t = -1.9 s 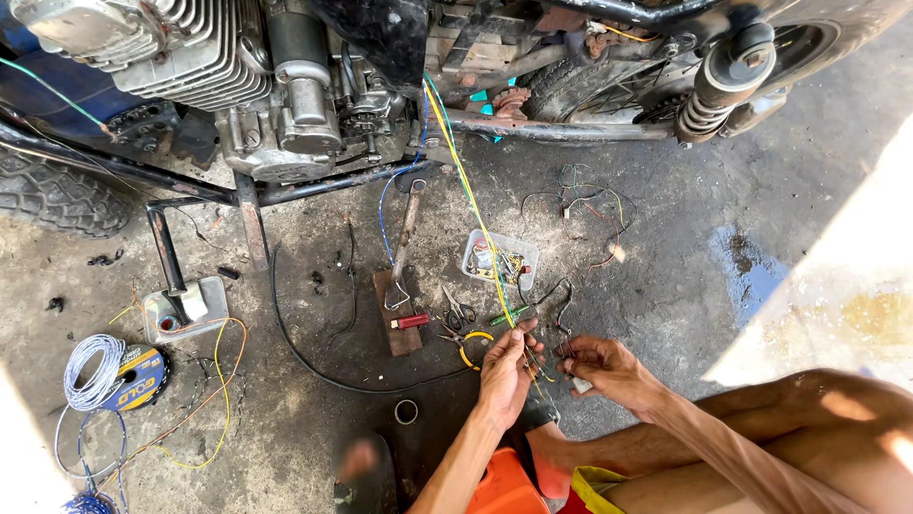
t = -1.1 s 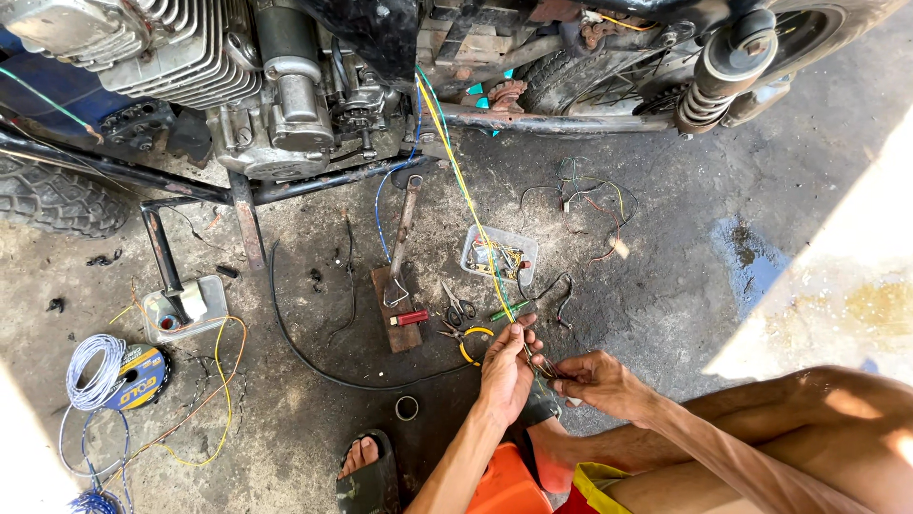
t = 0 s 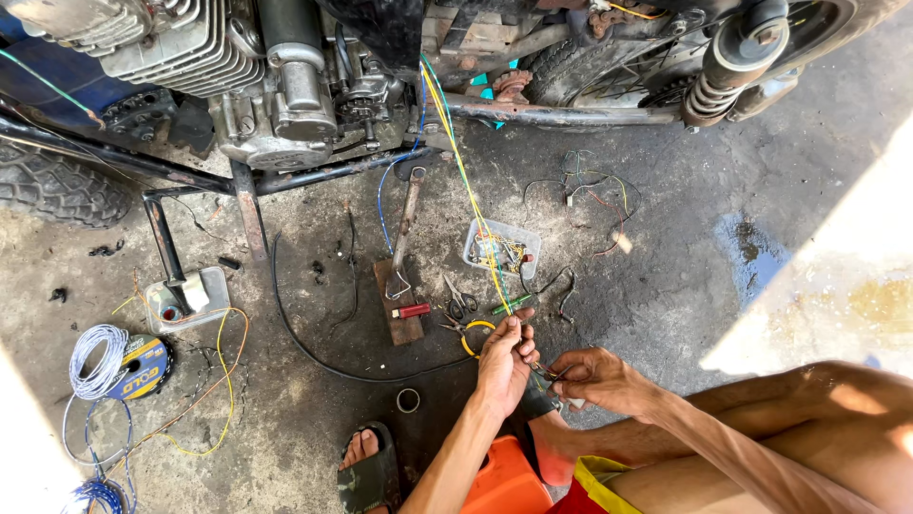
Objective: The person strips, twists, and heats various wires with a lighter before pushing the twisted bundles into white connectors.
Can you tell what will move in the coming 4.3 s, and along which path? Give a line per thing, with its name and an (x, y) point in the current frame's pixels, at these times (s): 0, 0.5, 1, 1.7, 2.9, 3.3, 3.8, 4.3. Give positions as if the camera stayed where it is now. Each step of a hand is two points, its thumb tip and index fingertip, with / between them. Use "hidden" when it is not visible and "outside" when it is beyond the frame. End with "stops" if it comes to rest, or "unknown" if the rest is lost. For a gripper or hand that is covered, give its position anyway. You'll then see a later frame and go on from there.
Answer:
yellow and green wire bundle: (476, 211) (475, 211) (473, 213) (468, 213) (433, 221) (418, 220) (410, 217) (442, 224)
red lighter: (412, 310) (412, 310) (412, 310) (412, 310) hidden (417, 322) (408, 363) (417, 375)
left hand: (521, 321)/(530, 313) (517, 320)/(527, 310) (515, 318)/(526, 309) (506, 319)/(513, 308) (367, 327)/(364, 312) (342, 326)/(341, 308) (348, 311)/(346, 291) (366, 319)/(351, 296)
right hand: (551, 390)/(545, 383) (550, 390)/(545, 390) (549, 397)/(549, 402) (548, 387)/(550, 407) (413, 318)/(408, 307) (416, 323)/(413, 332) (363, 374)/(370, 387) (372, 381)/(379, 375)

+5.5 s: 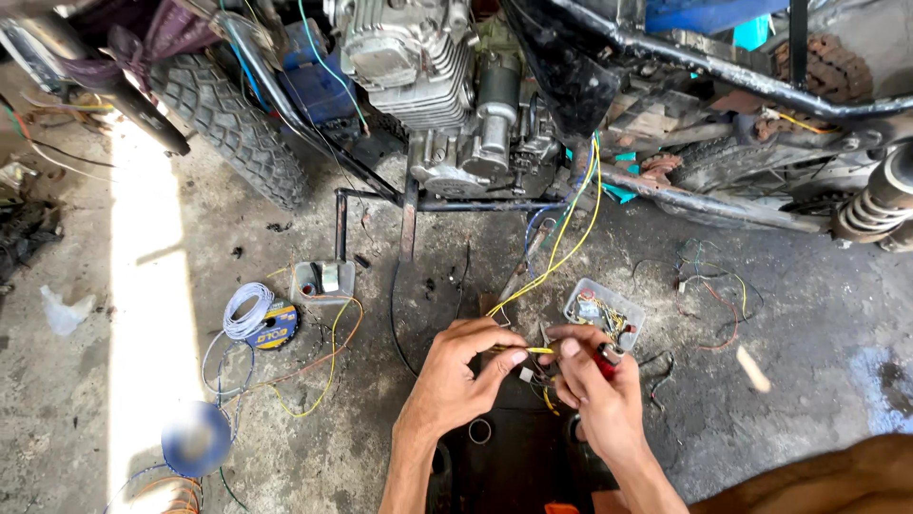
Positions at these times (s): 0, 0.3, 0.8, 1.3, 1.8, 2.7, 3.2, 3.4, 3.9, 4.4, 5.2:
red lighter: (606, 361) (600, 370) (573, 367) (558, 374) (554, 375) (559, 377) (558, 376) (558, 376) (561, 375) (572, 361) (577, 362)
left hand: (525, 352)/(525, 352) (521, 339)/(526, 340) (528, 343)/(530, 344) (532, 342)/(537, 339) (537, 350)/(550, 346) (535, 349)/(540, 330) (536, 350)/(541, 331) (537, 351)/(540, 330) (536, 349)/(539, 328) (525, 336)/(528, 330) (561, 347)/(562, 346)
right hand: (569, 343)/(547, 339) (556, 351)/(551, 350) (581, 343)/(555, 359) (569, 358)/(541, 382) (566, 358)/(544, 372) (571, 363)/(540, 377) (570, 363)/(540, 379) (571, 364)/(540, 378) (572, 361)/(540, 380) (581, 339)/(558, 358) (600, 355)/(578, 337)

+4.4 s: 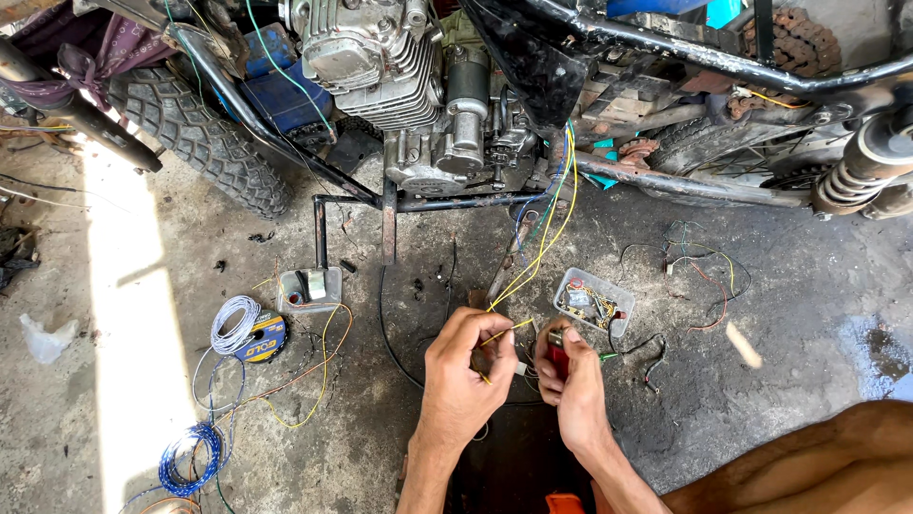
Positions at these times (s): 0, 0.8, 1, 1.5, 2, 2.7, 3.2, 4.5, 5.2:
red lighter: (558, 356) (564, 356) (563, 356) (562, 356) (561, 356) (561, 356) (595, 351) (588, 375) (556, 364)
left hand: (505, 336)/(507, 330) (541, 344)/(542, 344) (540, 345)/(541, 344) (541, 345)/(542, 344) (538, 344)/(541, 344) (536, 345)/(539, 345) (528, 345)/(536, 347) (473, 332)/(484, 329) (517, 345)/(523, 344)
right hand: (565, 332)/(544, 354) (587, 347)/(564, 330) (589, 350)/(564, 332) (589, 349)/(565, 331) (589, 351)/(565, 333) (574, 350)/(562, 359) (561, 350)/(550, 353) (554, 372)/(549, 377) (565, 350)/(544, 367)

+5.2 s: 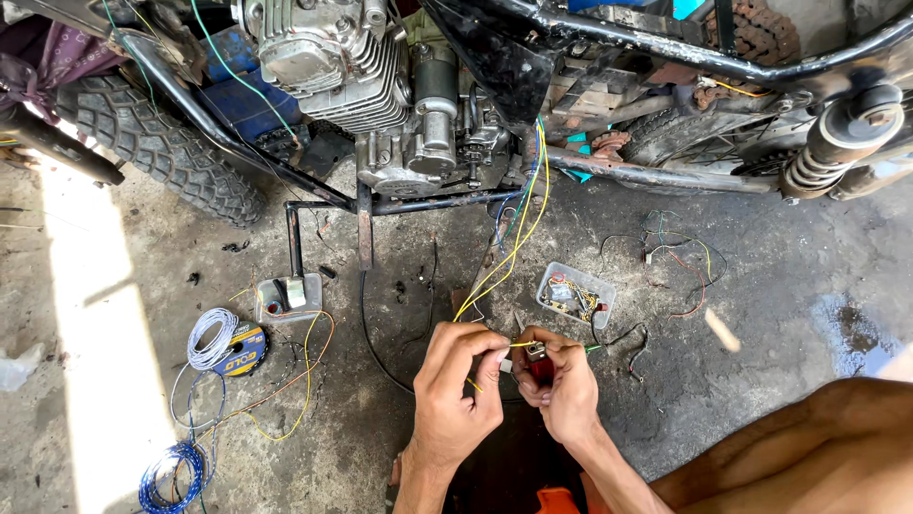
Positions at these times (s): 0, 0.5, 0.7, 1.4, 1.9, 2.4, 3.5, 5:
yellow and green wire bundle: (512, 254) (516, 255) (517, 256) (513, 255) (512, 256) (496, 241) (518, 255) (520, 253)
red lighter: (539, 363) (540, 368) (540, 369) (554, 360) (583, 357) (647, 309) (555, 354) (554, 352)
left hand: (496, 348)/(502, 346) (504, 348)/(512, 349) (505, 350)/(514, 349) (502, 347)/(509, 349) (510, 348)/(517, 351) (446, 340)/(457, 343) (518, 349)/(517, 345) (522, 350)/(527, 346)
right hand: (547, 348)/(527, 366) (549, 352)/(527, 364) (549, 350)/(526, 370) (562, 346)/(535, 357) (539, 351)/(540, 354) (611, 298)/(594, 329) (563, 344)/(539, 354) (567, 351)/(537, 344)

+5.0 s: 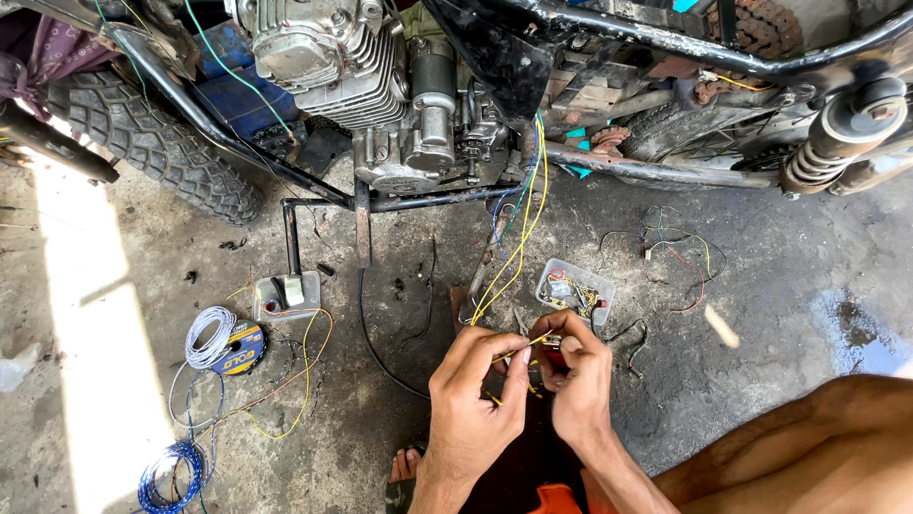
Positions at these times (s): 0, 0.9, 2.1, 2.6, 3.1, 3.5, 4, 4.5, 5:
yellow and green wire bundle: (519, 251) (500, 243) (536, 252) (530, 249) (533, 247) (549, 253) stops
red lighter: (553, 351) (650, 305) (600, 378) (588, 379) (593, 376) (584, 383) (596, 379) (586, 383) (588, 387)
left hand: (522, 350)/(527, 346) (452, 348)/(462, 347) (513, 352)/(513, 353) (504, 347)/(506, 341) (523, 359)/(521, 355) (524, 362)/(524, 368) (525, 369)/(526, 368) stops
right hand: (566, 349)/(537, 343) (618, 310)/(602, 318) (539, 343)/(540, 341) (536, 356)/(534, 359) (543, 357)/(547, 362) (545, 365)/(546, 370) (549, 358)/(552, 367) (545, 365)/(544, 369) (540, 370)/(539, 372)

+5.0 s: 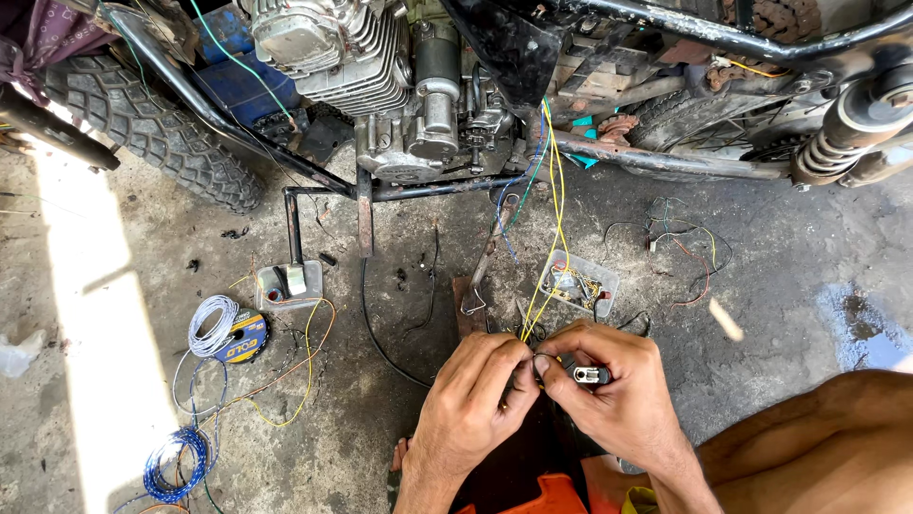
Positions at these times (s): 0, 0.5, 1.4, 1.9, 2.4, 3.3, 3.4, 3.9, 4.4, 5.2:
yellow and green wire bundle: (559, 238) (567, 236) (550, 240) (501, 237) stops
red lighter: (589, 376) (601, 372) (617, 360) (576, 346) (556, 356) (547, 355) (547, 355) (545, 354) (574, 338) (598, 342)
left hand: (522, 357)/(526, 358) (523, 364)/(526, 365) (520, 359)/(536, 340) (519, 351)/(515, 346) (525, 351)/(523, 350) (527, 348)/(525, 346) (527, 349)/(525, 348) (526, 351)/(525, 347) (524, 353)/(520, 347) (498, 358)/(494, 346)
right hand: (541, 358)/(540, 360) (543, 363)/(546, 369) (556, 354)/(555, 356) (587, 342)/(545, 358) (567, 338)/(530, 359) (563, 352)/(529, 359) (563, 352)/(534, 365) (559, 353)/(531, 365) (585, 340)/(539, 339) (568, 347)/(558, 343)

